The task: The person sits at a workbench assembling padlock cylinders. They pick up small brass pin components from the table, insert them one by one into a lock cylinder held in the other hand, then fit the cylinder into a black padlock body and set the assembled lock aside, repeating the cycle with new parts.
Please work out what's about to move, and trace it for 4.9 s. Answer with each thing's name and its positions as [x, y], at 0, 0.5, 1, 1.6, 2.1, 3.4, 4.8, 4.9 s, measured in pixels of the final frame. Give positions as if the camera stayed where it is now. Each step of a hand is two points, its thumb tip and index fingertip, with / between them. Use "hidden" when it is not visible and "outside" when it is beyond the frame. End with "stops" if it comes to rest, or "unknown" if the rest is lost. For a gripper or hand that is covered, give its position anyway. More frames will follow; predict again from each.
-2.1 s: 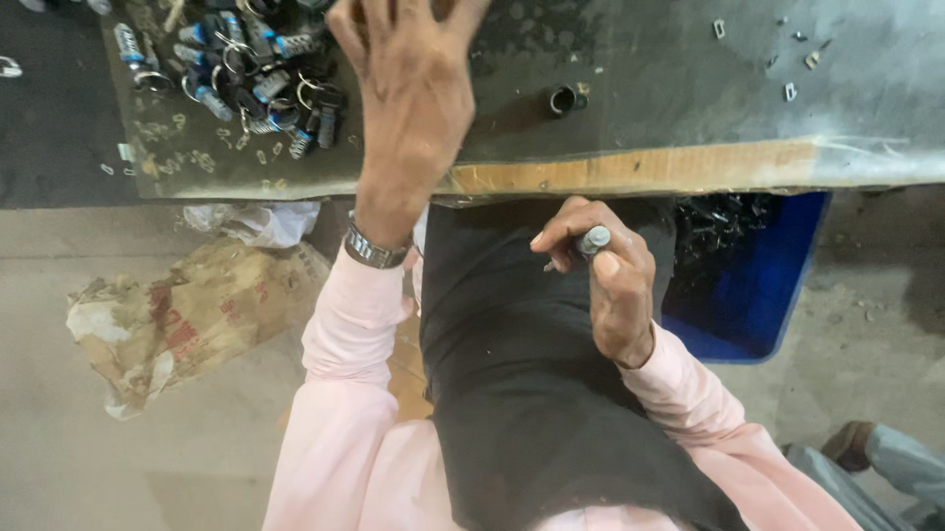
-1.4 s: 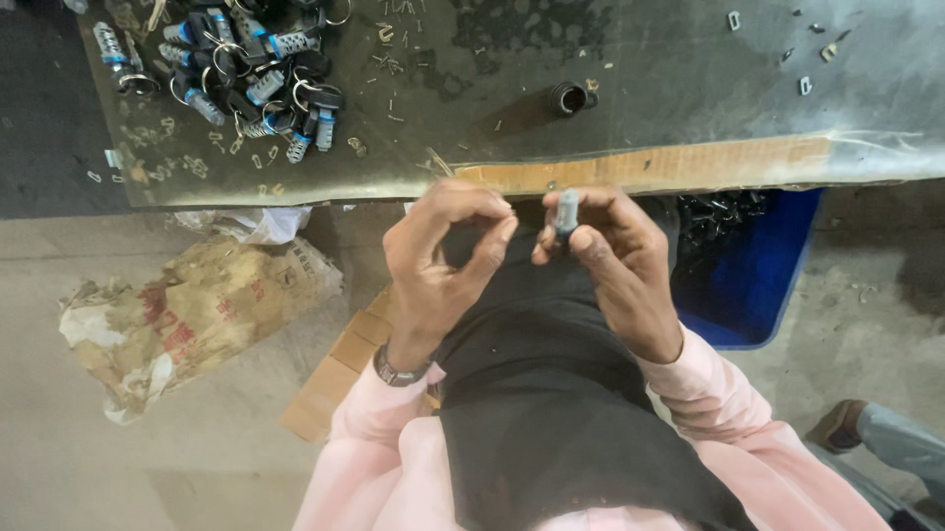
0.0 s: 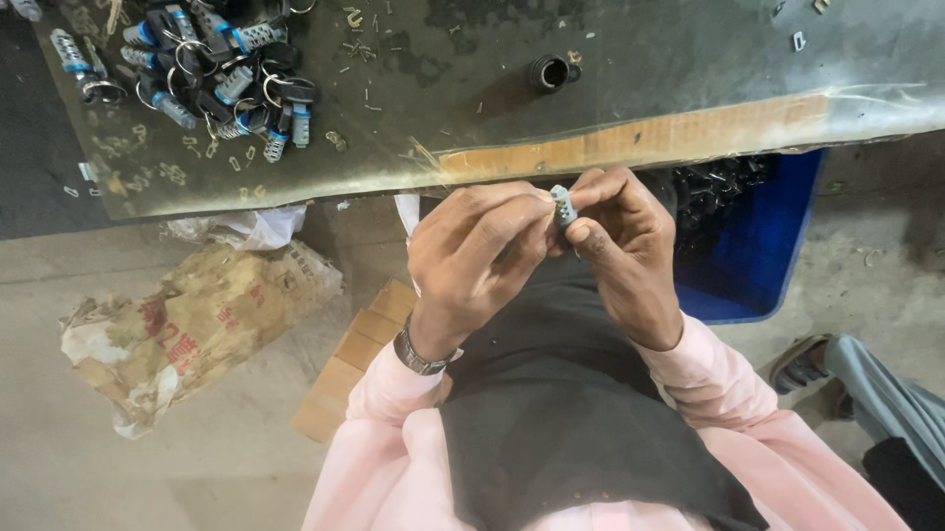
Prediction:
grey lock cylinder with key: [564, 205] [557, 241] [485, 194] [537, 228] [569, 248] outside hidden hidden
black tubular lock body: [554, 72] [554, 72] [566, 99] [609, 220] [587, 248] outside hidden hidden
left hand: [548, 209]/[540, 194] [556, 245]/[551, 212] [466, 205]/[497, 171] [517, 238]/[530, 240] [538, 251]/[549, 242] outside [555, 199]/[558, 171] [552, 198]/[551, 176]
right hand: [573, 225]/[574, 207] [565, 246]/[582, 222] [527, 127]/[567, 79] [652, 198]/[612, 199] [593, 207]/[595, 227] [603, 229]/[628, 191] [596, 237]/[617, 195] [604, 236]/[613, 194]

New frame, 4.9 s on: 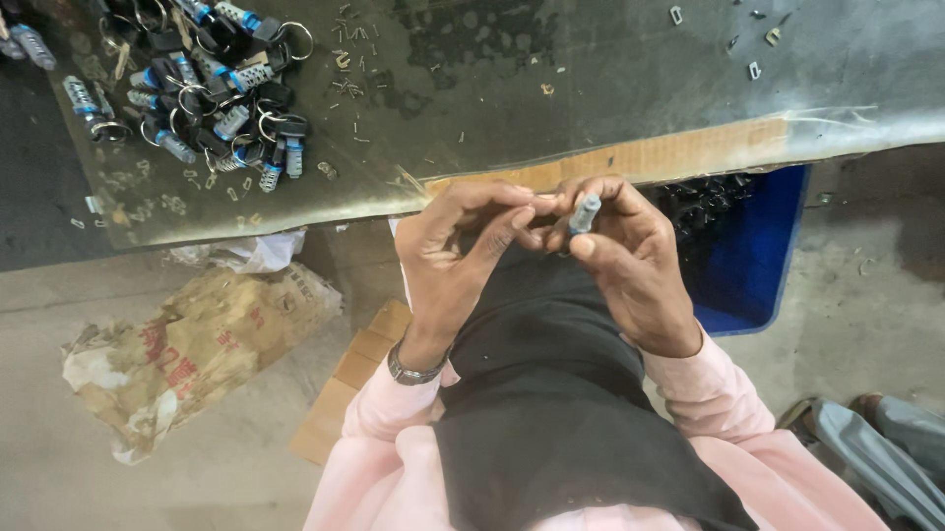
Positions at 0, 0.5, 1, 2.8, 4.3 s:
grey lock cylinder with key: [585, 214] [578, 224] [553, 224] [524, 236] [562, 226]
left hand: [525, 213]/[522, 194] [521, 226]/[518, 207] [515, 229]/[514, 212] [508, 248]/[533, 211] [539, 236]/[544, 233]
right hand: [575, 247]/[583, 208] [575, 245]/[564, 223] [567, 242]/[565, 221] outside [643, 235]/[652, 207]

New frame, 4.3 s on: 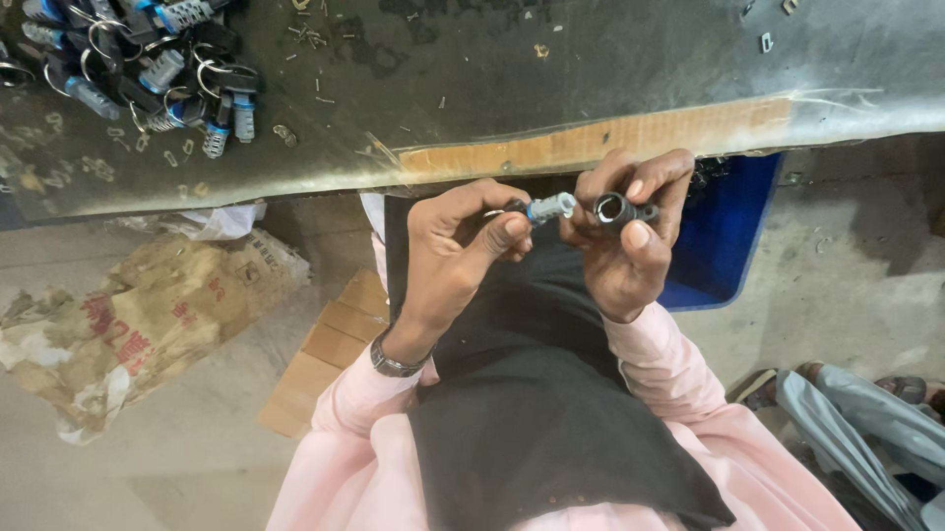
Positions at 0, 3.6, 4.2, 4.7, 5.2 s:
grey lock cylinder with key: hidden [645, 173] [597, 178] [558, 197] [553, 201]
left hand: [523, 219]/[528, 215] [654, 83]/outside [514, 205]/[513, 181] [517, 203]/[517, 184] [532, 202]/[530, 191]
right hand: [635, 222]/[644, 191] [663, 187]/[626, 171] [601, 197]/[596, 168] [572, 218]/[567, 193] [555, 224]/[566, 200]

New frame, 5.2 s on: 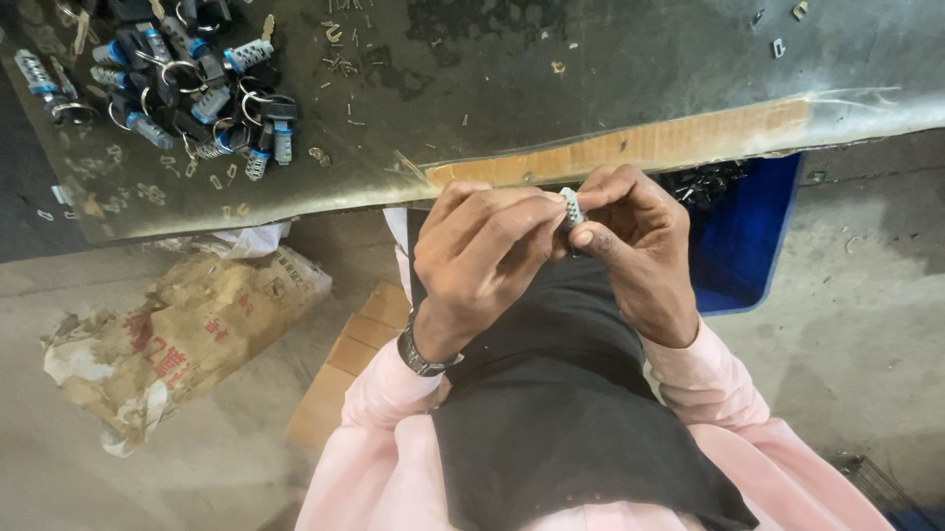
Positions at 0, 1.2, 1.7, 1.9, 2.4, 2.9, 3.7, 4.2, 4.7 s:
grey lock cylinder with key: [571, 208] [553, 215] [570, 241] [570, 231] [595, 249] [590, 233] [623, 225] [620, 213] [544, 164]
black tubular lock body: hidden hidden [686, 211] [640, 230] [628, 244] [620, 231] [649, 226] [642, 216] [614, 153]
left hand: [551, 209]/[549, 199] [534, 234]/[560, 198] [547, 243]/[559, 239] [545, 239]/[549, 226] [561, 252]/[560, 240] [556, 242]/[562, 230] [604, 239]/[611, 263] [597, 231]/[603, 250] [520, 197]/[551, 210]

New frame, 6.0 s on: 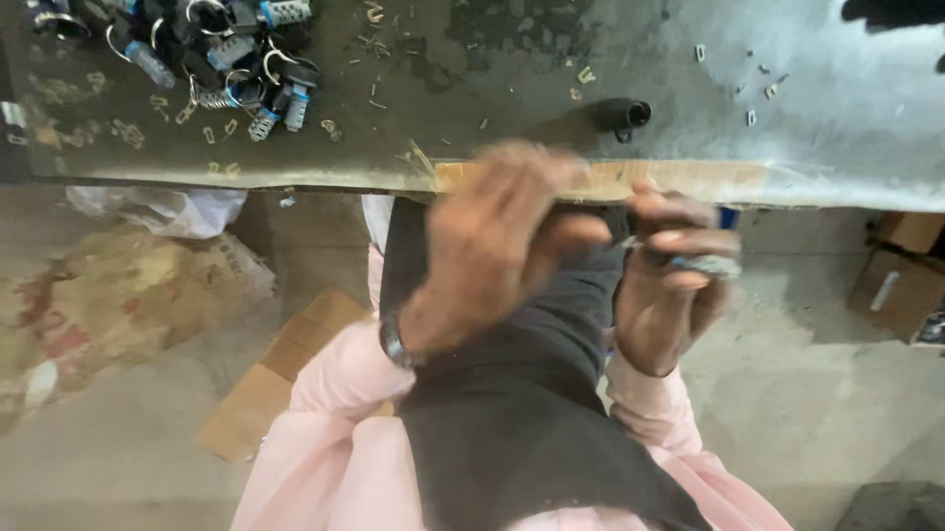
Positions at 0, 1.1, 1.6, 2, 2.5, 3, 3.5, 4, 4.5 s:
grey lock cylinder with key: [706, 265] [562, 211] [556, 214] [570, 217] [495, 189] [507, 183] [498, 198] [515, 216] [533, 228]
black tubular lock body: [628, 117] [628, 117] [628, 117] [628, 117] [628, 117] [726, 183] [671, 207] [708, 220] [664, 231]
left hand: [605, 235]/[591, 170] [524, 225]/[522, 210] [545, 222]/[546, 207] [561, 220]/[565, 197] [498, 192]/[514, 178] [479, 192]/[521, 191] [485, 215]/[506, 219] [504, 228]/[514, 231] [519, 236]/[526, 241]
right hand: [690, 289]/[656, 232] [561, 232]/[569, 209] [559, 236]/[568, 222] [566, 235]/[573, 220] [583, 108]/[634, 66] [686, 152]/[699, 145] [621, 229]/[637, 177] [743, 220]/[698, 183] [692, 210]/[676, 204]

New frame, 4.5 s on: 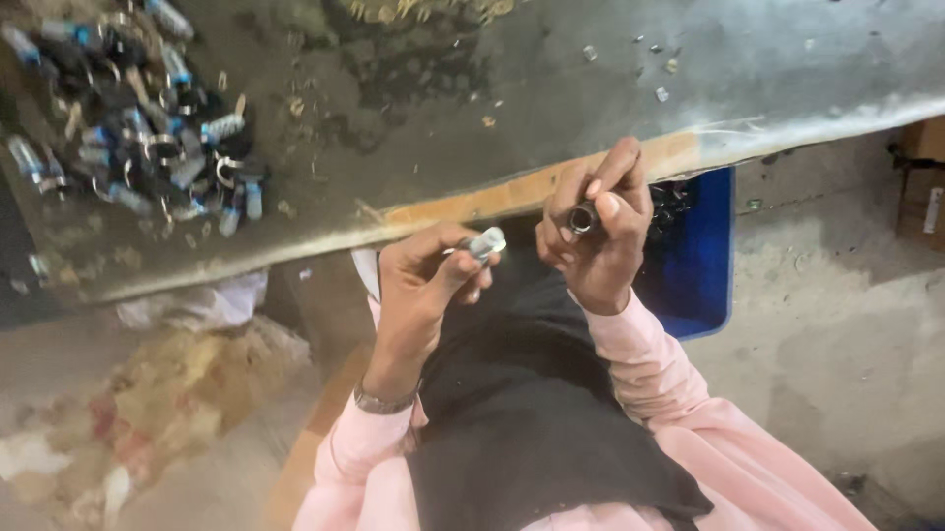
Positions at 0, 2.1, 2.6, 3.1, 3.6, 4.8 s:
grey lock cylinder with key: hidden [592, 234] [579, 221] [559, 211] [528, 223] [518, 255]
left hand: [471, 255]/[483, 258] [521, 93]/[490, 3] [517, 188]/[483, 90] [470, 245]/[461, 236] [484, 229]/[478, 215] [513, 260]/[505, 236]
right hand: [611, 192]/[604, 189] [569, 246]/[556, 230] [566, 236]/[553, 220] [551, 233]/[553, 208] [542, 229]/[518, 208] [552, 252]/[564, 222]

